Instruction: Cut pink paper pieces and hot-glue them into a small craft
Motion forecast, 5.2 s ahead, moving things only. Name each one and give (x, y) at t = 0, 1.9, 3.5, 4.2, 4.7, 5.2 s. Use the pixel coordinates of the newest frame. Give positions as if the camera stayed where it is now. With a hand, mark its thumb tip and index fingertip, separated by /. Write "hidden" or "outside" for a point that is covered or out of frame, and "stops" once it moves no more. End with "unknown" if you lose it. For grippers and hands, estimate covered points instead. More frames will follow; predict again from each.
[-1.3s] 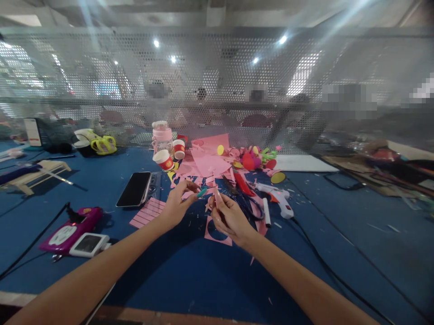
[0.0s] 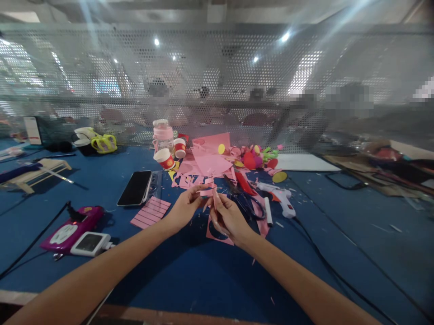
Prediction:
white hot glue gun: (281, 196) (281, 196) (272, 179) (236, 174) stops
rolled pink paper stem: (212, 195) (213, 194) (200, 197) stops
left hand: (209, 196)/(211, 186) (188, 187)/(181, 178) (203, 191)/(201, 194) (207, 195)/(207, 192) stops
right hand: (215, 193)/(209, 204) (218, 192)/(210, 206) (259, 179)/(271, 185) (235, 188)/(243, 179) stops

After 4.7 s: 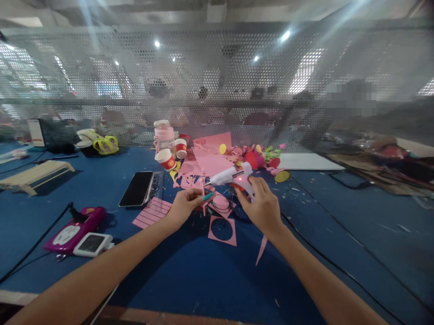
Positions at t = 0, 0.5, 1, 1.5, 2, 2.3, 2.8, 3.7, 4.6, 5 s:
white hot glue gun: (237, 175) (237, 175) (238, 176) (241, 174) (268, 187) (284, 196) stops
long pink paper strip: hidden hidden hidden hidden hidden hidden hidden (224, 200) (251, 235) (251, 232)
left hand: (209, 196)/(209, 194) (209, 196)/(209, 194) (209, 196)/(209, 194) (209, 197)/(209, 194) (209, 197)/(209, 194) (210, 198)/(209, 196) (215, 204)/(210, 203) (210, 198)/(207, 200) (211, 201)/(206, 199) (210, 200)/(205, 184)

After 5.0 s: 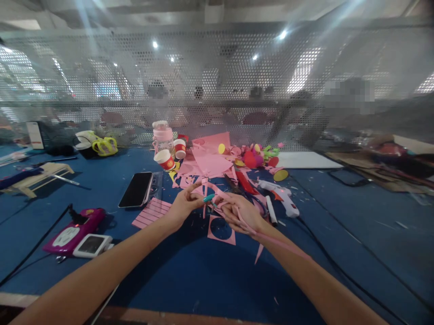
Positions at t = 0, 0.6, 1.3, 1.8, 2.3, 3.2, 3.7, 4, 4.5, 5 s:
long pink paper strip: (250, 230) (243, 229) (237, 217) (235, 215) (243, 220) (254, 226) (258, 224) (261, 211) (255, 222) (245, 234)
left hand: (208, 199)/(204, 184) (208, 197)/(202, 184) (207, 195)/(202, 182) (207, 196)/(202, 184) (210, 202)/(207, 189) (211, 204)/(206, 189) (210, 205)/(206, 194) stops
right hand: (221, 198)/(217, 204) (217, 196)/(219, 203) (226, 199)/(218, 199) (222, 198)/(221, 194) (217, 204)/(218, 193) (219, 200)/(222, 207) (219, 201)/(221, 206) (223, 193)/(227, 204) (222, 197)/(224, 207) (225, 193)/(223, 201)

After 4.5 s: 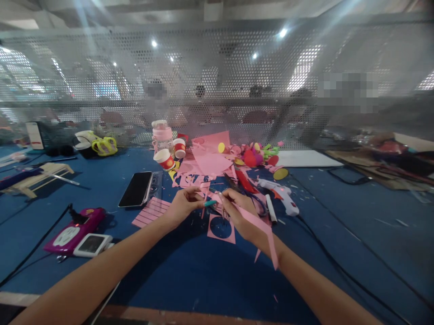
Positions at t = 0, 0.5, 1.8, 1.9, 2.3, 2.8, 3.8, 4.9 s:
long pink paper strip: (254, 220) (244, 233) (243, 243) (247, 243) (238, 238) (191, 238) (180, 194) (190, 190)
left hand: (209, 204)/(204, 194) (210, 206)/(205, 194) (211, 208)/(204, 197) (211, 208)/(204, 196) (212, 208)/(206, 197) (209, 205)/(202, 189) (212, 206)/(206, 185) (209, 198)/(206, 196)
right hand: (221, 196)/(224, 206) (225, 192)/(223, 199) (217, 198)/(215, 204) (217, 199)/(214, 203) (207, 209)/(210, 200) (204, 218)/(202, 202) (212, 199)/(217, 187) (205, 212)/(207, 210)

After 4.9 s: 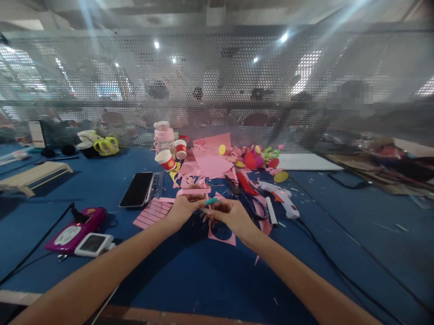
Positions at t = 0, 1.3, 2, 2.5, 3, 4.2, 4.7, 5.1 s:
left hand: (211, 200)/(207, 198) (198, 192)/(196, 192) (197, 191)/(197, 193) (202, 193)/(185, 180) (201, 193)/(187, 181) (201, 195)/(198, 183) stops

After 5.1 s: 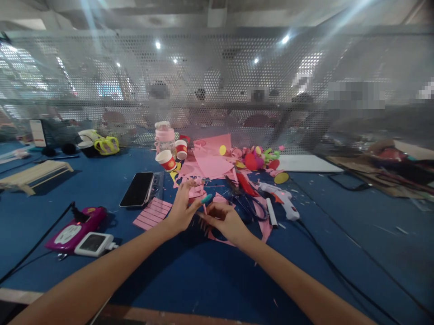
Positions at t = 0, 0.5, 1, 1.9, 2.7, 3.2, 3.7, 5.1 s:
rolled pink paper stem: (205, 207) (206, 204) (206, 204) (207, 206) (207, 204) (214, 199) (213, 201) (210, 202)
long pink paper strip: (197, 191) (198, 196) (200, 196) (198, 197) (200, 193) (203, 186) (205, 187) (207, 190)
left hand: (203, 195)/(201, 184) (199, 186)/(205, 185) (199, 187)/(206, 186) (206, 197)/(200, 185) (201, 191)/(200, 200) (199, 198)/(199, 178) (198, 194)/(200, 184) (205, 199)/(205, 193)
right hand: (200, 217)/(205, 218) (203, 213)/(207, 216) (203, 213)/(208, 215) (203, 213)/(208, 215) (204, 212)/(208, 214) (212, 202)/(213, 206) (210, 203)/(211, 205) (208, 208)/(208, 207)

